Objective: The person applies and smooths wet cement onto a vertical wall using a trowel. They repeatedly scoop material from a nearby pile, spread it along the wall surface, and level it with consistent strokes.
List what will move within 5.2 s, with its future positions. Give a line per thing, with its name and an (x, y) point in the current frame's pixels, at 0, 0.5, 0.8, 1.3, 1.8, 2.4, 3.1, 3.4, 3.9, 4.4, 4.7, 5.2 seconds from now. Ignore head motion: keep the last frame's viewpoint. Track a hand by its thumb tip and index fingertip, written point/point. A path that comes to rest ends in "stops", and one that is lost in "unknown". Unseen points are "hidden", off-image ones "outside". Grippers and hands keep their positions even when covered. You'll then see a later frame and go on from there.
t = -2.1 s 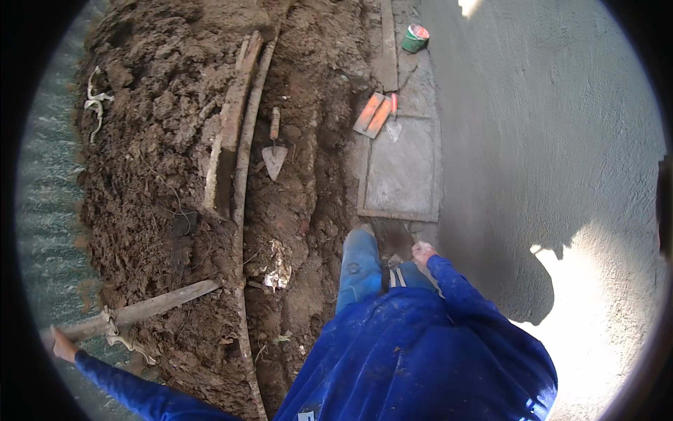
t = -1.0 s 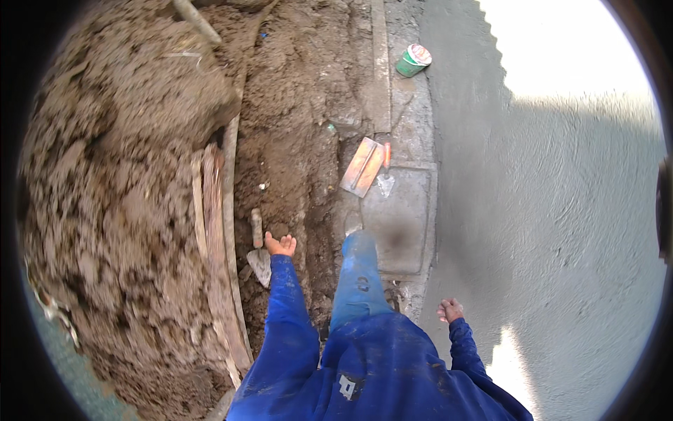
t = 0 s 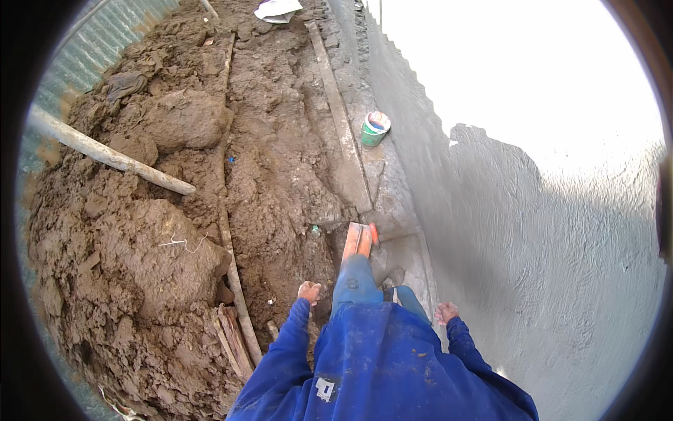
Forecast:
small green bucket: (374, 128) (374, 128) (374, 128) (374, 128) (374, 128) (379, 133) (360, 115) (341, 96) (339, 91) stops
left hand: (319, 285)/(316, 287) (331, 289)/(328, 286) (324, 207)/(323, 212) (312, 114)/(310, 118) (304, 143)/(300, 148) (339, 166)/(325, 171) (343, 163)/(331, 169) (342, 162)/(331, 169) (339, 161)/(328, 169) (339, 153)/(333, 162) (333, 198)/(327, 202) (336, 255)/(340, 255)
right hand: (438, 305)/(438, 304) (438, 258)/(438, 260) (422, 207)/(423, 210) (404, 157)/(407, 161) (379, 131)/(384, 136) (391, 144)/(386, 153) (370, 125)/(374, 127) (351, 104)/(355, 104) (347, 96)/(349, 98) (347, 113)/(352, 118) (367, 137)/(370, 135) (361, 114)/(364, 113)

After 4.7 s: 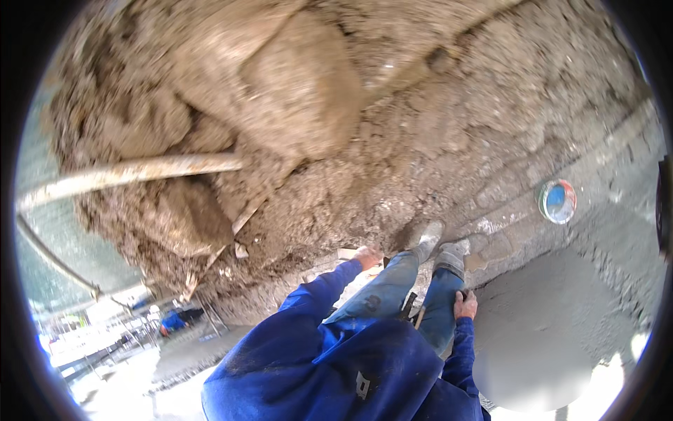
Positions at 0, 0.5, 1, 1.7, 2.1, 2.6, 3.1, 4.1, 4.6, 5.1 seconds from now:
pointed trowel with orange handle: (364, 280) (364, 280) (364, 280) (364, 280) (364, 280) hidden hidden hidden (459, 290) (485, 268)
left hand: (377, 261)/(376, 251) (323, 274)/(326, 276) (366, 291)/(367, 287) (350, 258)/(349, 255) (365, 261)/(365, 259) (426, 240)/(423, 237) (404, 280)/(404, 274) (366, 299)/(370, 297) (426, 304)/(430, 292) (476, 276)/(475, 268)
right hand: (459, 292)/(467, 289) (499, 279)/(501, 281) (489, 267)/(492, 264) (463, 330)/(463, 333) (465, 324)/(467, 323) (430, 337)/(431, 337) (403, 323)/(408, 323) (398, 322)/(405, 322) (396, 319)/(401, 320) (404, 314)/(409, 314)

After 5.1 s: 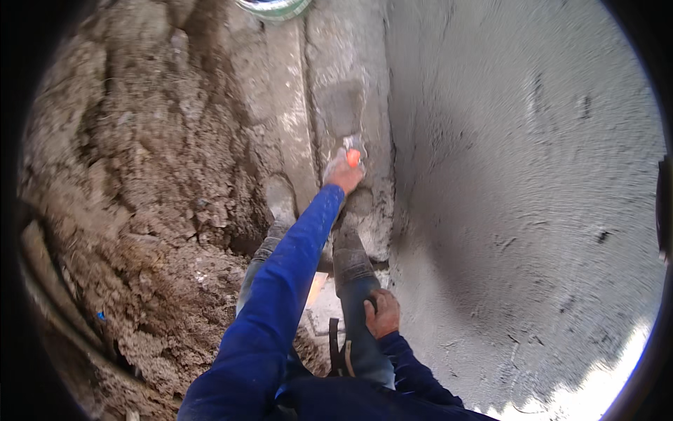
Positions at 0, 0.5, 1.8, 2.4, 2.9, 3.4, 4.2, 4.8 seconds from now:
pointed trowel with orange handle: (352, 144) (366, 120) (383, 106) (354, 95) (372, 66) (376, 66) (370, 50) (384, 36)
left hand: (360, 164)/(348, 159) (365, 140)/(356, 133) (379, 127)/(369, 120) (355, 112)/(347, 106) (370, 83)/(363, 77) (370, 85)/(364, 81) (368, 74)/(366, 70) (374, 59)/(374, 55)
right hand: (368, 304)/(374, 294) (388, 298)/(397, 288) (392, 290)/(402, 278) (392, 288)/(402, 276) (398, 289)/(409, 277) (397, 289)/(408, 277) (397, 284)/(407, 271) (401, 276)/(411, 264)

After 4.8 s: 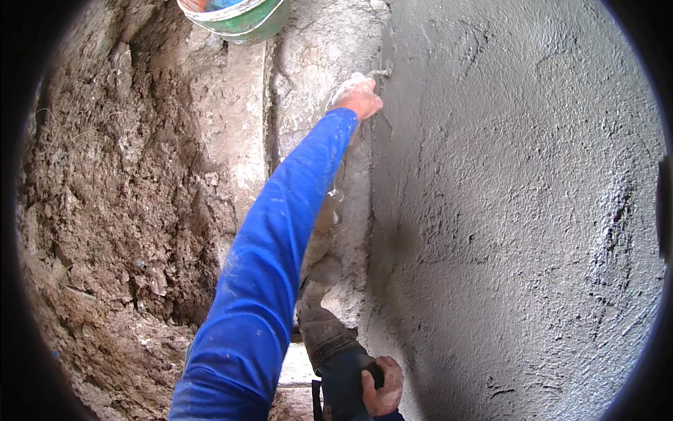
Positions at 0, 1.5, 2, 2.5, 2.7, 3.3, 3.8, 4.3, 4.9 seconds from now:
pointed trowel with orange handle: (381, 73) (375, 106) (364, 137) (368, 134) (364, 97) (380, 86) (368, 127) (357, 171) (371, 216)
left hand: (365, 102)/(366, 96) (354, 132)/(355, 125) (346, 155)/(344, 147) (353, 154)/(353, 145) (357, 129)/(356, 123) (368, 114)/(366, 112) (359, 147)/(350, 141) (351, 194)/(341, 181) (358, 235)/(347, 226)
right hand: (366, 375)/(380, 362) (364, 376)/(379, 363) (358, 381)/(370, 368) (363, 377)/(375, 365) (364, 378)/(376, 365) (364, 379)/(377, 366) (364, 378)/(376, 365) (357, 383)/(368, 370) (354, 385)/(364, 373)

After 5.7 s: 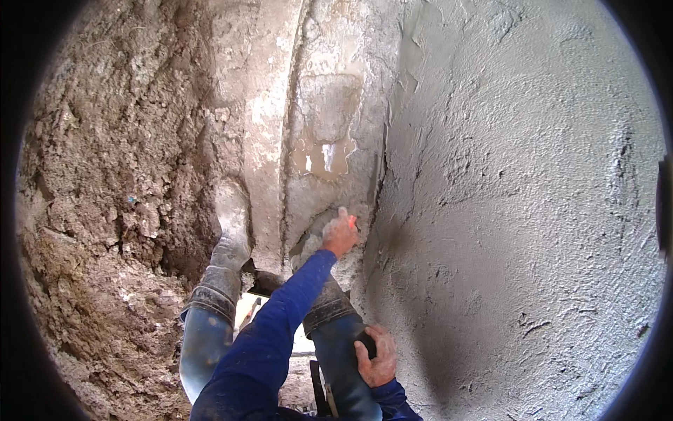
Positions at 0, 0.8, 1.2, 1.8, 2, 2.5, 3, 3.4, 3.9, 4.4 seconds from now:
pointed trowel with orange handle: (362, 212) (362, 191) (372, 225) (351, 235) (360, 237) (359, 270) (367, 255) (370, 245) (370, 232) (371, 263)
left hand: (352, 224)/(343, 211) (357, 215)/(349, 204) (359, 244)/(351, 233) (341, 250)/(334, 242) (352, 258)/(346, 250) (368, 282)/(359, 275) (372, 276)/(365, 265) (372, 265)/(367, 262) (371, 252)/(366, 252) (358, 286)/(351, 274)
right hand: (358, 344)/(369, 332) (356, 345)/(365, 332) (354, 347)/(363, 335) (348, 354)/(356, 344) (346, 354)/(353, 343) (342, 354)/(348, 344) (342, 350)/(348, 340) (339, 348)/(346, 338) unknown

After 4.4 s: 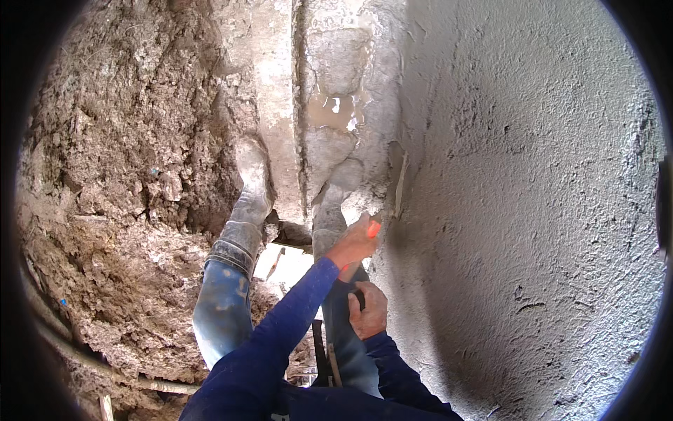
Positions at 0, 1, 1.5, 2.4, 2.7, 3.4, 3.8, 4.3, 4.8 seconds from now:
pointed trowel with orange handle: (387, 214) (368, 191) (368, 213) (407, 171) (368, 226) (354, 215) (372, 210) (370, 209) (366, 210)
left hand: (373, 237)/(368, 224) (359, 206)/(353, 195) (361, 227)/(355, 215) (393, 196)/(385, 183) (361, 242)/(353, 231) (349, 224)/(343, 223) (364, 220)/(361, 217) (363, 218)/(358, 213) (358, 218)/(354, 212)
right hand: (351, 297)/(358, 285) (357, 297)/(364, 286) (354, 299)/(361, 289) (352, 298)/(358, 288) (349, 296)/(356, 287) (331, 311)/(338, 304) (343, 312)/(351, 305) stops

